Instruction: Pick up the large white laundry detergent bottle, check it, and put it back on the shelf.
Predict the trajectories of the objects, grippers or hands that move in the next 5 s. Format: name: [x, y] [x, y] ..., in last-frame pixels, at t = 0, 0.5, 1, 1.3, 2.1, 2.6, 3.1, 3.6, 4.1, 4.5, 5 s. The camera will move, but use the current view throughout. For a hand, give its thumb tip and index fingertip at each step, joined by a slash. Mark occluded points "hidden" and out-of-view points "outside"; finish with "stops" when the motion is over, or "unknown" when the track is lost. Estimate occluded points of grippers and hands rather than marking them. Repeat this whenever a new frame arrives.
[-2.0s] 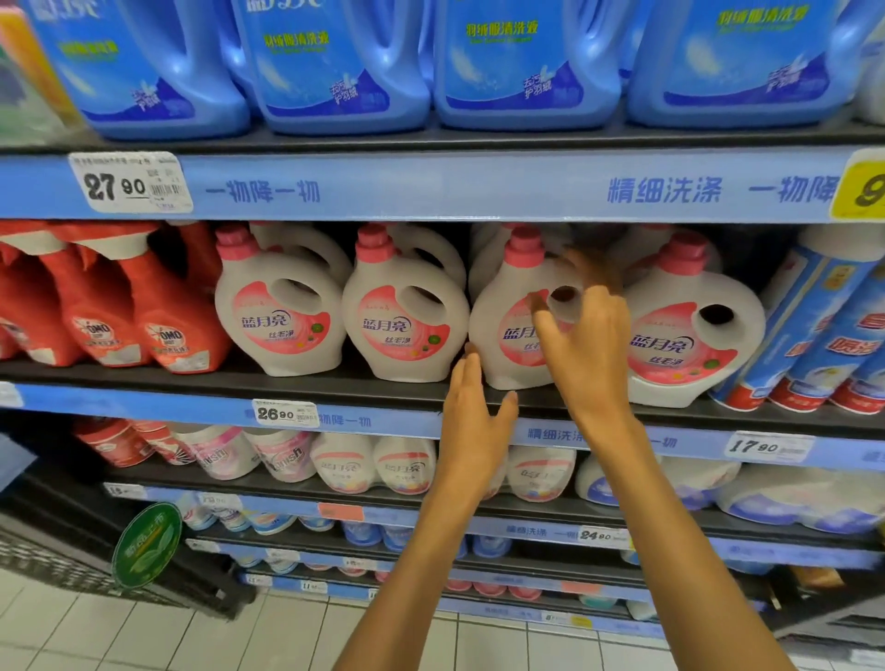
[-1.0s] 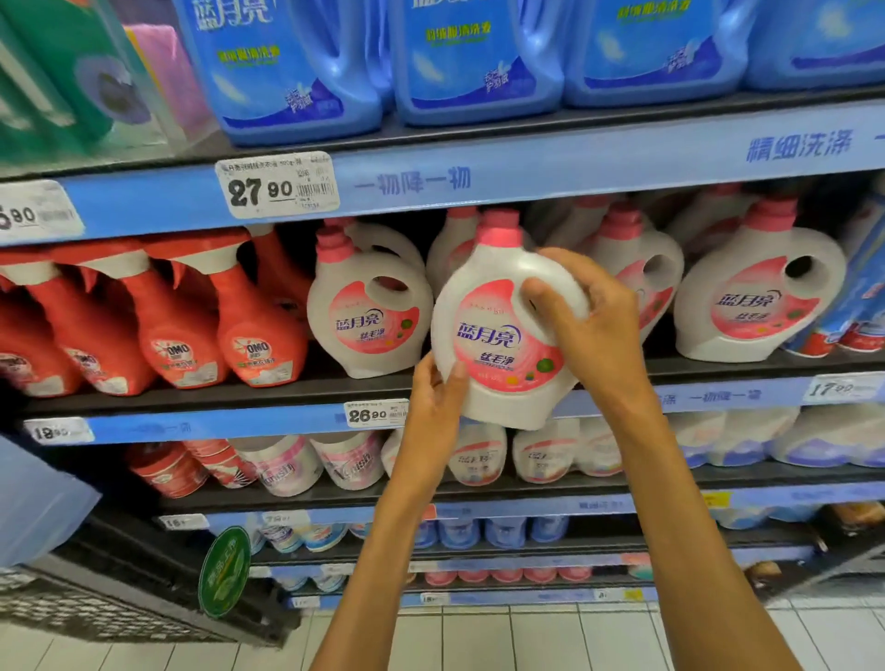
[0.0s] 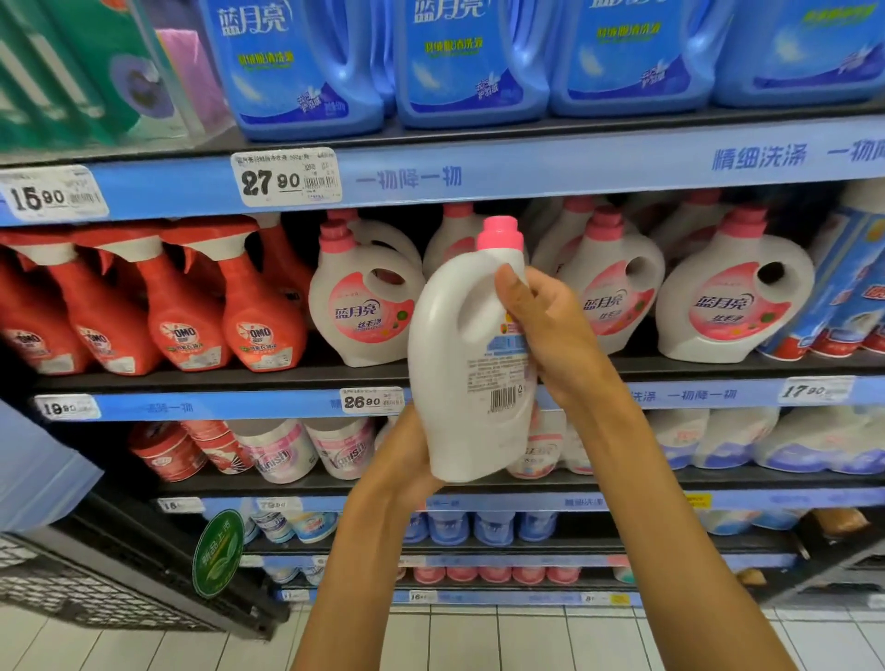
white detergent bottle with pink cap: [473, 357] [494, 349] [489, 357] [493, 348] [496, 364] [494, 334] [474, 309] [480, 297] [488, 290] stops
white detergent bottle with pink cap: [365, 299] [365, 299] [365, 299] [365, 299] [365, 299] [365, 299] [365, 299] [365, 299] [365, 299] [365, 299] [343, 325]
left hand: [469, 372]/[511, 371] [435, 336]/[483, 327] [505, 389]/[530, 404] [458, 340]/[490, 345] [466, 361]/[482, 359] [482, 373]/[473, 343] [460, 347]/[445, 323] [473, 332]/[447, 339] [383, 354]/[359, 336] [348, 333]/[312, 327] [311, 342]/[313, 333]
right hand: [499, 267]/[477, 284] [520, 276]/[502, 266] [521, 261]/[478, 282] [519, 258]/[517, 298] [523, 303]/[508, 302] [531, 299]/[515, 276] [496, 284]/[526, 305] [495, 287]/[518, 287] [470, 293]/[483, 269] [373, 288]/[383, 282] [350, 271]/[354, 258]

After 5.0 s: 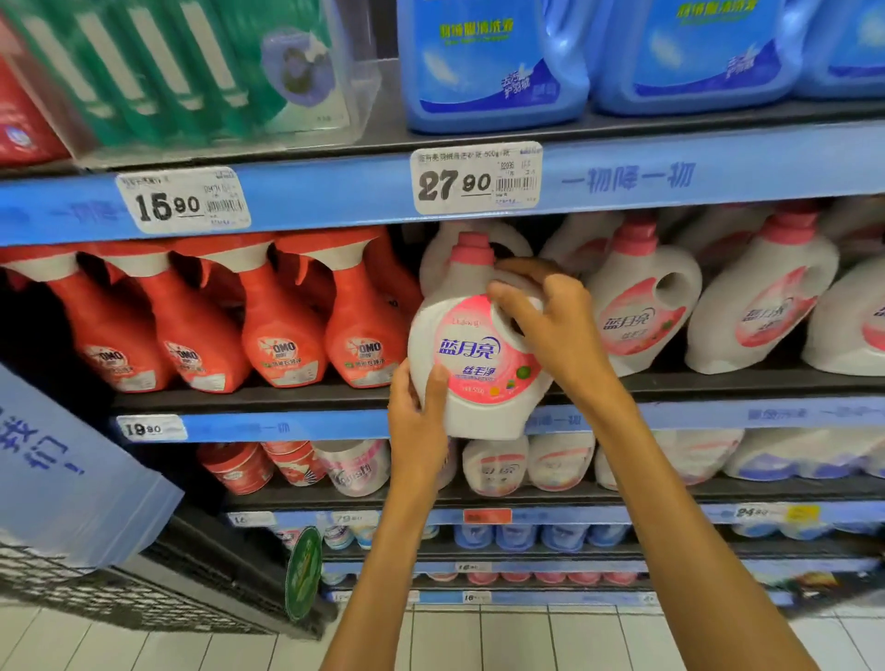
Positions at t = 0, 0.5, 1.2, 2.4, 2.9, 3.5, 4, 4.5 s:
white detergent bottle with pink cap: [478, 343] [478, 398] [495, 409] [507, 392] [510, 404] [511, 391] [489, 343] [484, 319]
left hand: [437, 362]/[434, 350] [423, 393]/[460, 385] [472, 415]/[491, 400] [476, 389]/[497, 382] [465, 400]/[497, 389] [495, 448]/[478, 395] [473, 383]/[456, 348] [474, 359]/[451, 330]
right hand: [494, 283]/[491, 267] [492, 336]/[489, 300] [510, 316]/[527, 309] [529, 299]/[520, 318] [542, 348]/[522, 355] [535, 382]/[525, 334] [510, 327]/[509, 290] [482, 313]/[541, 331]

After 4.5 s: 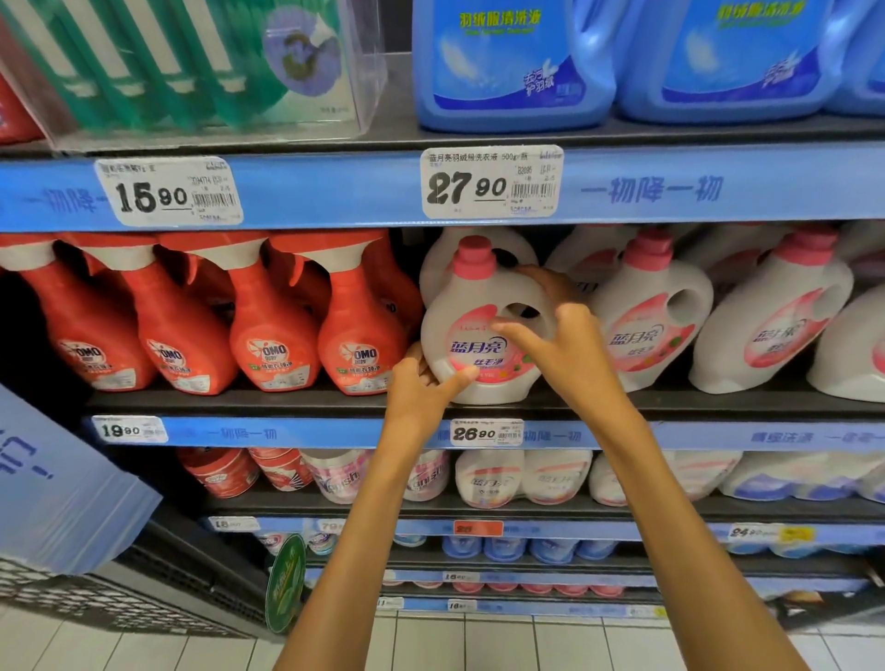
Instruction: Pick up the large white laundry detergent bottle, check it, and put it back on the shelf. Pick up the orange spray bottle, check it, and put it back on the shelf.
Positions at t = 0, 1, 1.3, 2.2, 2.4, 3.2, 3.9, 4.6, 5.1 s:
orange OMO spray bottle: [358, 318] [358, 318] [358, 318] [315, 407] [303, 408] [349, 416] [357, 451] [354, 416] [346, 411]
left hand: [474, 369]/[451, 337] [349, 386]/[308, 364] [354, 394]/[324, 373] [238, 420]/[311, 411] [245, 432]/[310, 408] [306, 421]/[372, 427] [296, 435]/[368, 425] [336, 485]/[362, 448] [357, 478]/[340, 398]
right hand: [486, 323]/[547, 344] [365, 357]/[383, 313] [326, 305]/[362, 278] [287, 318]/[287, 347] [278, 317]/[279, 332] [323, 310]/[315, 331] [350, 338]/[330, 360] [333, 322]/[319, 336] [307, 439]/[280, 372]

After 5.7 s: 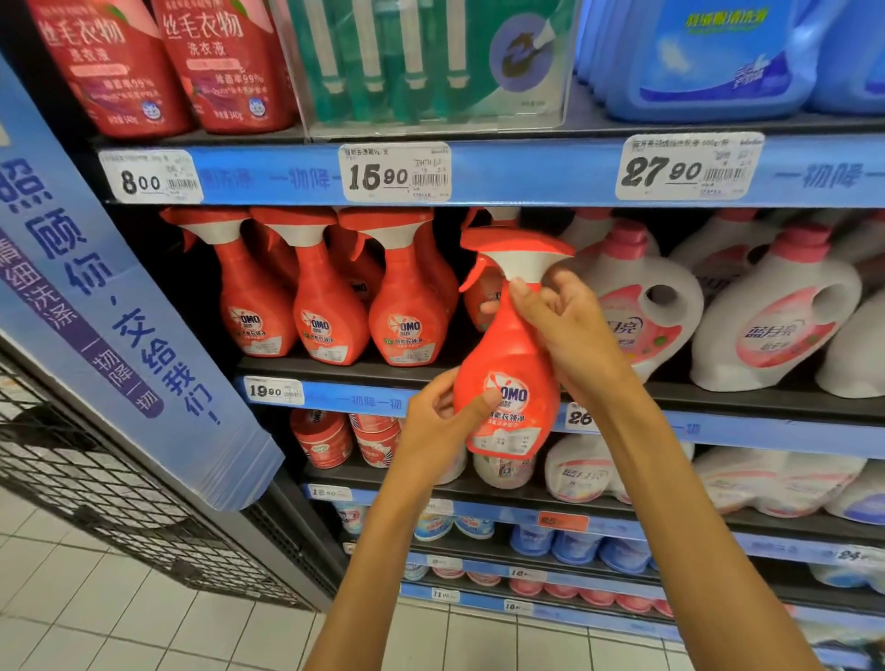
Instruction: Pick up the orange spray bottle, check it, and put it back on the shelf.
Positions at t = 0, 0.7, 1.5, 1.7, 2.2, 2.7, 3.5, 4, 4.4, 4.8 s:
orange OMO spray bottle: [507, 354] [491, 304] [495, 299] [494, 298] [496, 297] [485, 287] stops
orange OMO spray bottle: [404, 295] [404, 295] [404, 295] [404, 295] [404, 295] [404, 295] [436, 372] [477, 398] [490, 418] [469, 407]
left hand: [494, 398]/[492, 374] [487, 352]/[467, 332] [507, 353]/[466, 322] [508, 351]/[466, 324] [483, 355]/[456, 337] [418, 356]/[369, 322] [382, 377]/[421, 382] [436, 401]/[470, 400] [457, 414]/[490, 418] [481, 468]/[471, 402]
right hand: [506, 282]/[510, 275] [492, 281]/[495, 253] [496, 278]/[499, 256] [499, 275]/[504, 252] [496, 277]/[512, 250] [376, 290]/[413, 260] [420, 319]/[436, 304] [486, 306]/[476, 295] [490, 307]/[470, 321] [494, 288]/[473, 286]

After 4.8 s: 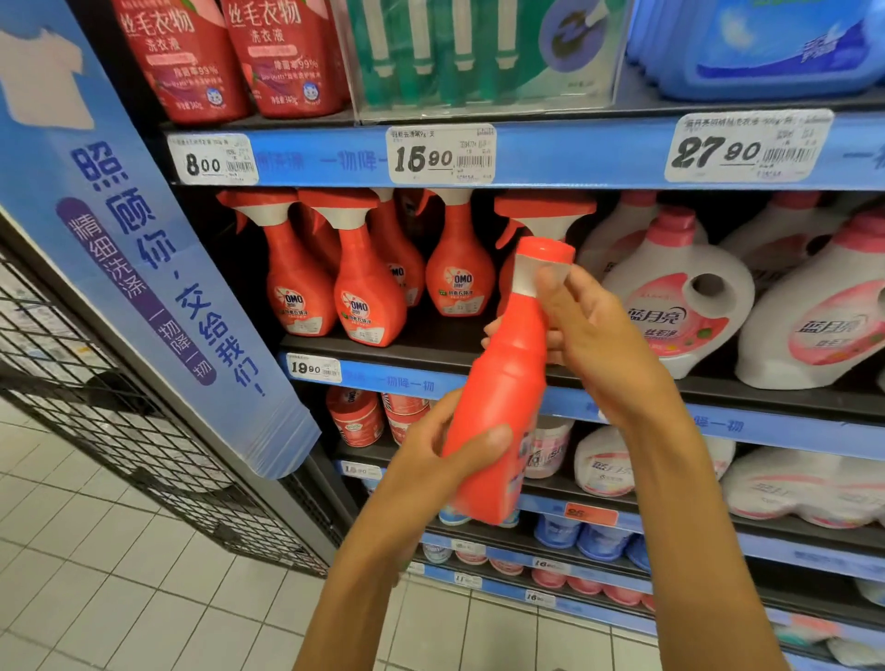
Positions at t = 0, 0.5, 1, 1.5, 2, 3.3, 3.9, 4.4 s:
orange OMO spray bottle: [503, 387] [503, 380] [485, 387] [479, 370] [492, 391] [490, 424] [484, 388] [484, 367]
left hand: [515, 444]/[506, 384] [471, 401]/[498, 389] [431, 379]/[482, 379] [448, 391]/[495, 402] [488, 411]/[499, 395] [455, 395]/[495, 395] [477, 406]/[483, 392] [506, 437]/[481, 364]
right hand: [535, 269]/[512, 269] [549, 261]/[498, 255] [496, 267]/[467, 263] [505, 241]/[489, 236] [519, 248]/[480, 269] [489, 305]/[470, 340] [494, 263]/[459, 279] [473, 347]/[485, 257]

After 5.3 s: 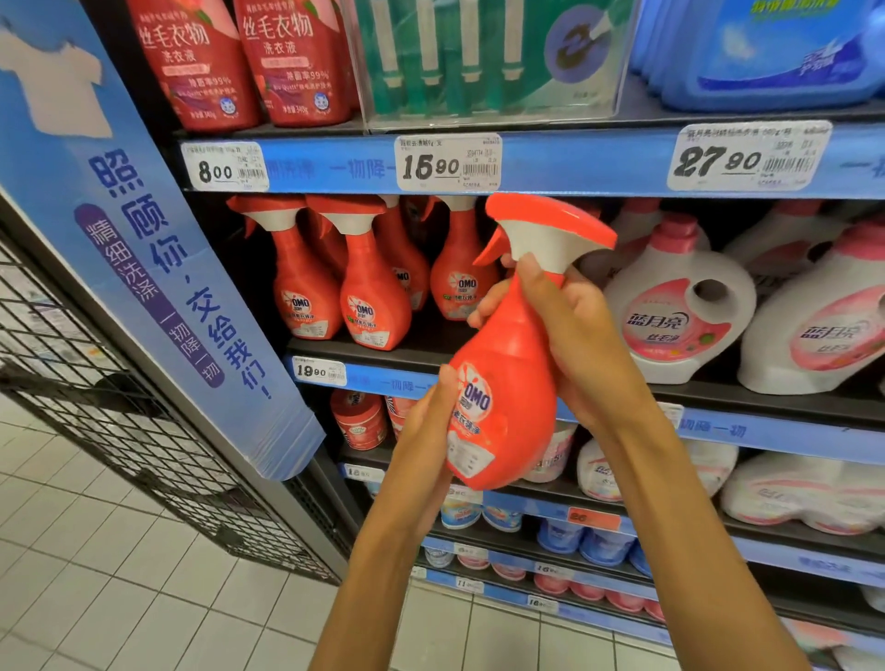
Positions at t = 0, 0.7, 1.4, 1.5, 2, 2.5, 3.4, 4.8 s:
orange OMO spray bottle: [509, 357] [504, 370] [491, 381] [492, 383] [495, 395] [498, 397] [510, 382] [520, 377]
left hand: [461, 371]/[494, 367] [474, 415]/[512, 394] [464, 380]/[525, 414] [467, 385]/[513, 399] [480, 390]/[507, 390] [485, 378]/[506, 371] [524, 444]/[511, 370] [492, 404]/[498, 385]
right hand: [512, 264]/[484, 290] [494, 286]/[472, 297] [489, 294]/[455, 301] [473, 299]/[463, 311] [478, 314]/[466, 334] [476, 308]/[462, 340] [491, 353]/[501, 330] [498, 347]/[500, 334]

